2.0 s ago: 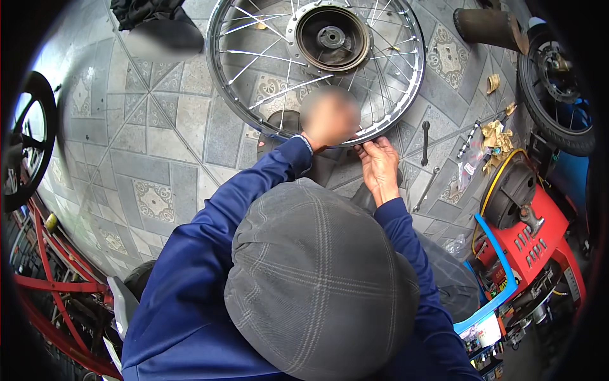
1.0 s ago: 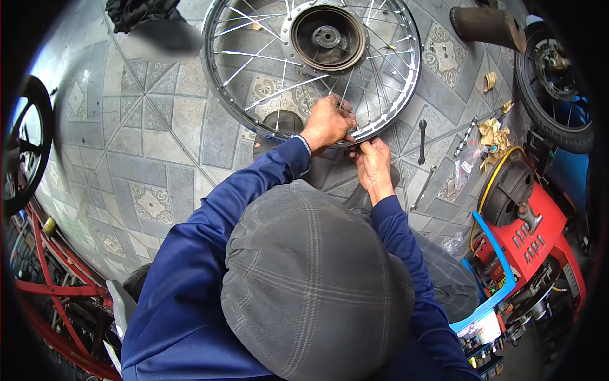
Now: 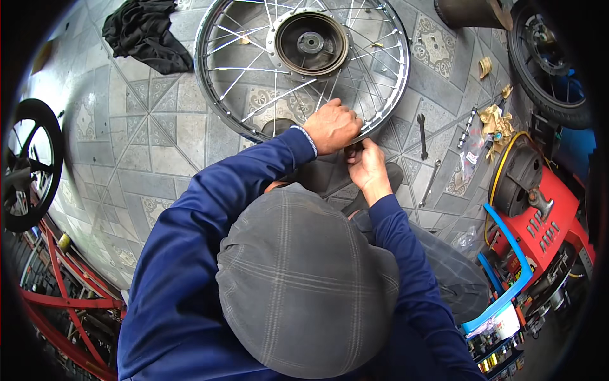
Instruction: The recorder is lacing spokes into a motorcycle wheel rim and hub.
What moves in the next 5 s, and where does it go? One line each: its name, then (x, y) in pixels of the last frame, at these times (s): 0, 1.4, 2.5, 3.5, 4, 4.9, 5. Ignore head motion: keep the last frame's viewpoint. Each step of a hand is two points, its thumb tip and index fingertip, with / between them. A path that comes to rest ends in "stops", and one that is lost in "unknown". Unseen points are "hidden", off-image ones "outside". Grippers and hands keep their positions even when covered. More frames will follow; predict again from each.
left hand: (350, 134)/(350, 127) (354, 139)/(347, 129) (347, 123)/(343, 119) (345, 112)/(351, 112) (342, 121)/(342, 120) stops
right hand: (362, 132)/(358, 135) (373, 121)/(359, 127) (377, 123)/(356, 134) (379, 130)/(356, 134) stops

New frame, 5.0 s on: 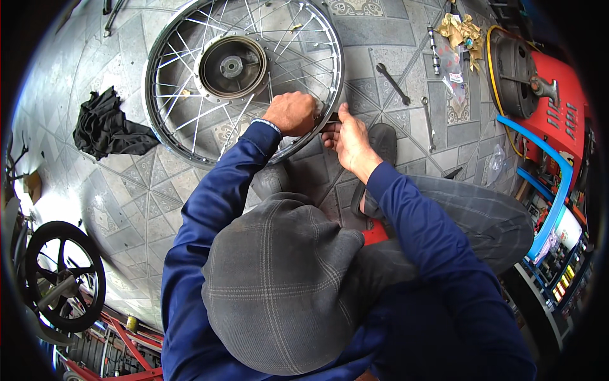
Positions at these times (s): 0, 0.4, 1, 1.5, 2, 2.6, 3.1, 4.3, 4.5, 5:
small metal spoke nipple: hidden hidden hidden (335, 1) (366, 59) (306, 151) hidden hidden hidden hidden
left hand: (307, 118)/(307, 113) (305, 116)/(308, 113) (288, 116)/(284, 113) (284, 135)/(275, 134) (296, 120)/(285, 123) (295, 120)/(289, 121) (296, 121)/(290, 121) (296, 134)/(288, 137) stops
right hand: (343, 103)/(326, 119) (353, 95)/(339, 110) (340, 4)/outside outside (368, 54)/(365, 54) (307, 145)/(306, 141) (307, 143)/(305, 136) (316, 111)/(305, 133) (316, 111)/(305, 134) (325, 114)/(324, 104)

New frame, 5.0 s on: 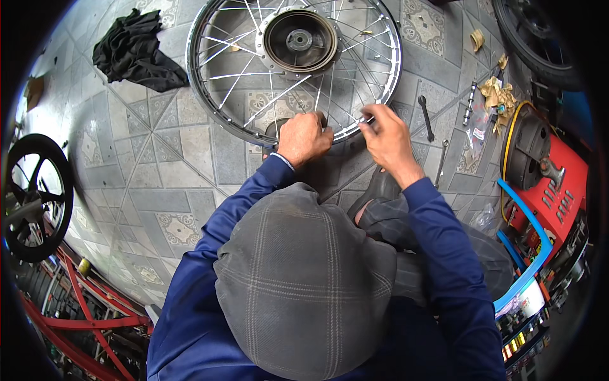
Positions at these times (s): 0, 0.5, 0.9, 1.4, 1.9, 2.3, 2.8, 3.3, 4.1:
chrome spoked motorcycle wheel with hub: (295, 48) (297, 49) (297, 48) (296, 50) (313, 41) (312, 41) (315, 39) stops
left hand: (332, 130)/(318, 130) (331, 133)/(320, 130) (333, 130)/(320, 130) (321, 120)/(309, 111) (311, 106)/(308, 103) (310, 96)/(300, 88) (322, 74)/(319, 74) (303, 80)/(298, 82) (342, 97)/(342, 102)
right hand: (366, 123)/(369, 113) (356, 119)/(348, 101) (357, 117)/(345, 101) (354, 118)/(344, 103) (390, 90)/(384, 82) (349, 80)/(361, 76) (331, 89)/(337, 95) (336, 94)/(336, 94) (412, 75)/(412, 70)

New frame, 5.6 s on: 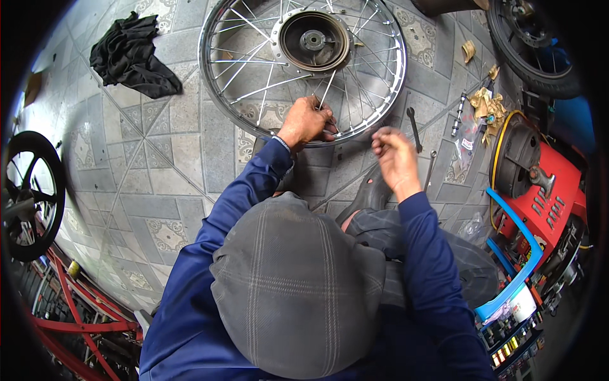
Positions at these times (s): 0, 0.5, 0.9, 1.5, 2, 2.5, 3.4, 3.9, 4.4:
left hand: (331, 110)/(331, 115) (331, 110)/(331, 114) (333, 113)/(332, 117) (333, 112)/(332, 116) (331, 117)/(329, 113) (334, 132)/(335, 129) (314, 117)/(314, 113) (310, 113)/(311, 108) (316, 104)/(314, 102)
right hand: (384, 134)/(382, 130) (347, 141)/(346, 134) (345, 142)/(342, 133) (345, 139)/(345, 134) (343, 139)/(339, 137) (339, 144)/(335, 143) (487, 243)/(503, 215) (402, 299)/(405, 278) (395, 301)/(403, 275)

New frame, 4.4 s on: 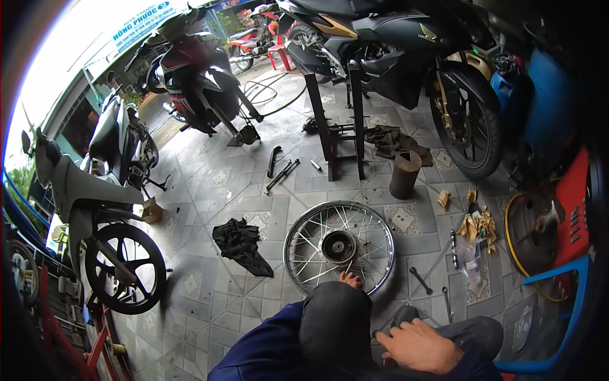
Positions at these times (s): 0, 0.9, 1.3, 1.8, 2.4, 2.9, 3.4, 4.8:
left hand: (357, 287)/(356, 286) (357, 292)/(359, 290) (355, 294)/(355, 293) (355, 290)/(355, 289) (339, 283)/(332, 281) (353, 291)/(350, 290) (363, 291)/(359, 289) (356, 290)/(352, 292)
right hand: (384, 356)/(384, 338) (382, 364)/(374, 340) (380, 371)/(371, 345) (383, 366)/(375, 344) (367, 323)/(378, 318) (373, 286)/(376, 288) (407, 253)/(410, 254) (394, 221)/(393, 216)

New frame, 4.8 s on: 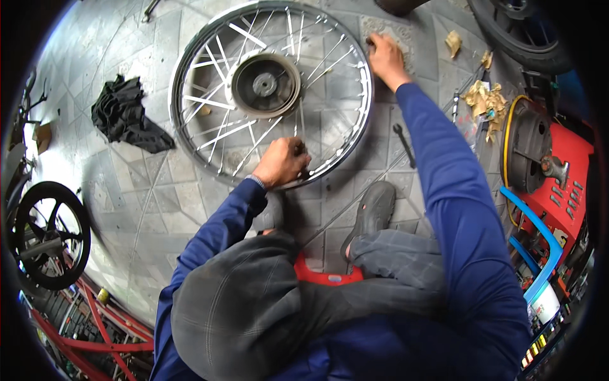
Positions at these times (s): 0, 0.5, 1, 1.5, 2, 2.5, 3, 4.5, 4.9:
small metal spoke nipple: (369, 41) (341, 173) (320, 178) hidden hidden hidden hidden hidden hidden
left hand: (304, 157)/(297, 157) (307, 154)/(305, 154) (311, 152)/(309, 148) (312, 154)/(307, 148) (309, 161)/(302, 160) (313, 160)/(302, 162) stops
right hand: (366, 44)/(365, 36) (348, 164)/(348, 162) (318, 172)/(319, 167) (320, 170)/(323, 160) (330, 157)/(320, 160) (330, 146)/(320, 157) (328, 145)/(317, 159) (319, 160)/(321, 169) (321, 160)/(321, 172)

